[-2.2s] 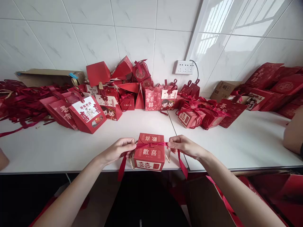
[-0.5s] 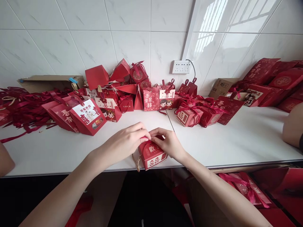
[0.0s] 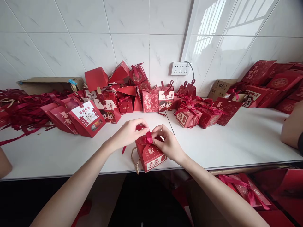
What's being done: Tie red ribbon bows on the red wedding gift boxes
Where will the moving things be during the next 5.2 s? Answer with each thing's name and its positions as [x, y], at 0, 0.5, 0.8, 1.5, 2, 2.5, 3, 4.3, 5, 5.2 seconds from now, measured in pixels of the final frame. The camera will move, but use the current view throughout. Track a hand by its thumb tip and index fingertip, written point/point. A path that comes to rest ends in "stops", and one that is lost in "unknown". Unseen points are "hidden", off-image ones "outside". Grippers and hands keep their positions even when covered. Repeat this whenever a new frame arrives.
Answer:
red satin ribbon: [149, 137] [148, 138] [149, 136] [149, 138] [150, 140] [150, 140] [150, 140] [149, 141] [150, 146] [151, 145]
left hand: [149, 129]/[147, 131] [146, 140]/[150, 141] [150, 138]/[153, 139] [147, 132]/[152, 135] [144, 132]/[145, 144] [142, 136]/[142, 140] [144, 141]/[142, 146] [141, 139]/[137, 150] [138, 143]/[133, 152] [137, 142]/[133, 151]
right hand: [150, 139]/[153, 134] [151, 137]/[154, 136] [153, 135]/[154, 135] [154, 142]/[152, 141] [159, 136]/[157, 139] [165, 138]/[163, 139] [155, 142]/[165, 148] [158, 143]/[169, 148] [163, 145]/[171, 148] [162, 139]/[170, 143]

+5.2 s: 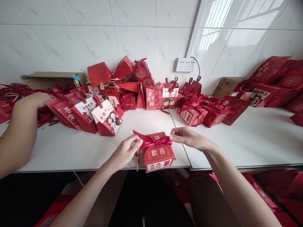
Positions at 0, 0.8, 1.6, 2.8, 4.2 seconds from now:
left hand: [141, 139]/[136, 149] [150, 146]/[153, 143] [150, 147]/[161, 146] [146, 143]/[137, 155] [143, 145]/[141, 145]
right hand: [167, 137]/[174, 142] [163, 129]/[167, 137] [163, 122]/[164, 127] [166, 141]/[174, 151] [160, 128]/[165, 133]

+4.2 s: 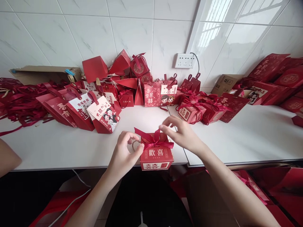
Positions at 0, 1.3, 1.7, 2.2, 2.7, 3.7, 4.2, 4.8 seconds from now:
red gift box with gold characters and rope handles: [156, 153] [157, 153] [158, 153] [157, 152] [159, 145] [160, 140] [160, 142] [160, 142]
red satin ribbon: [156, 143] [158, 143] [158, 144] [156, 144] [157, 137] [160, 132] [160, 137] [160, 137]
left hand: [141, 143]/[139, 143] [153, 144]/[158, 143] [153, 144]/[158, 143] [152, 144]/[154, 128] [137, 131]/[140, 128] [151, 125]/[150, 131] [154, 134]/[150, 137] [155, 134]/[154, 136]
right hand: [159, 125]/[163, 131] [156, 119]/[155, 127] [153, 124]/[155, 121] [171, 122]/[169, 125] [175, 135]/[179, 127] [161, 158]/[157, 143] [163, 159]/[158, 149] [164, 160]/[159, 150]

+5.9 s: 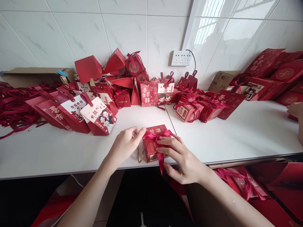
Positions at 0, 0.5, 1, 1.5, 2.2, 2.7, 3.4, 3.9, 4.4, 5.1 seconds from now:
left hand: [145, 129]/[137, 140] [147, 135]/[140, 146] [144, 136]/[140, 146] [143, 133]/[143, 131] [157, 138]/[156, 139] [156, 138]/[158, 140] [158, 138]/[158, 139] [151, 124]/[138, 136] [151, 133]/[144, 145] [145, 134]/[143, 142]
right hand: [166, 163]/[156, 151] [179, 132]/[179, 139] [168, 132]/[174, 142] [180, 133]/[183, 142] [175, 151]/[183, 163] [180, 154]/[187, 166] [152, 161]/[152, 178] [176, 123]/[184, 143] [169, 131]/[175, 139] [170, 132]/[175, 141]

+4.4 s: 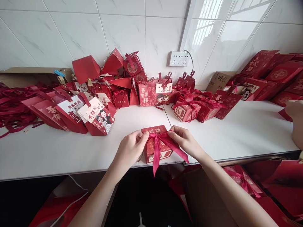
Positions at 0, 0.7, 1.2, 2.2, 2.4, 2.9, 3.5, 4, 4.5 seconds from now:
left hand: [149, 133]/[142, 145] [143, 133]/[141, 142] [148, 128]/[138, 138] [147, 131]/[142, 134] [148, 133]/[148, 131] [139, 129]/[141, 132] [147, 132]/[147, 139] [145, 132]/[143, 140] [151, 131]/[149, 130]
right hand: [167, 131]/[173, 138] [167, 132]/[172, 140] [168, 128]/[172, 139] [167, 147]/[169, 142] [154, 162]/[147, 156] [183, 157]/[178, 160] [153, 151]/[151, 131] [154, 154]/[152, 133] [162, 156]/[165, 120]

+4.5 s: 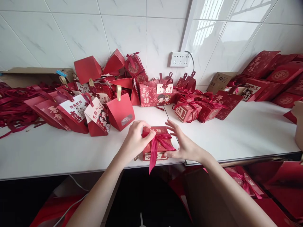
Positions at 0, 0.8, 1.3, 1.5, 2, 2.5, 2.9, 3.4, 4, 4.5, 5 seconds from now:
red gift box with gold characters and rope handles: [156, 143] [164, 145] [170, 149] [174, 148] [227, 152] [236, 158] outside outside [257, 202] hidden hidden
red satin ribbon: [155, 137] [164, 149] [171, 155] [174, 154] [222, 159] [271, 164] outside [262, 214] [246, 193] hidden hidden
plain red gift box with gold strap and window: [121, 112] [121, 112] [121, 112] [121, 112] [121, 112] [121, 112] [121, 112] [121, 112] [121, 112] [121, 112] [142, 113]
left hand: [152, 132]/[150, 130] [163, 163]/[165, 169] [171, 168]/[174, 177] [166, 167]/[169, 175] [183, 158]/[184, 145] [171, 158]/[183, 145] [172, 157]/[183, 145] [172, 157]/[184, 146] [172, 157]/[183, 146] [131, 113]/[122, 100] [139, 107]/[138, 107]
right hand: [163, 156]/[166, 121] [168, 164]/[184, 128] [175, 170]/[196, 133] [179, 169]/[200, 134] [261, 157]/[231, 144] [255, 173]/[261, 160] outside outside outside/[274, 222] [180, 136]/[179, 137] [148, 96]/[146, 98]

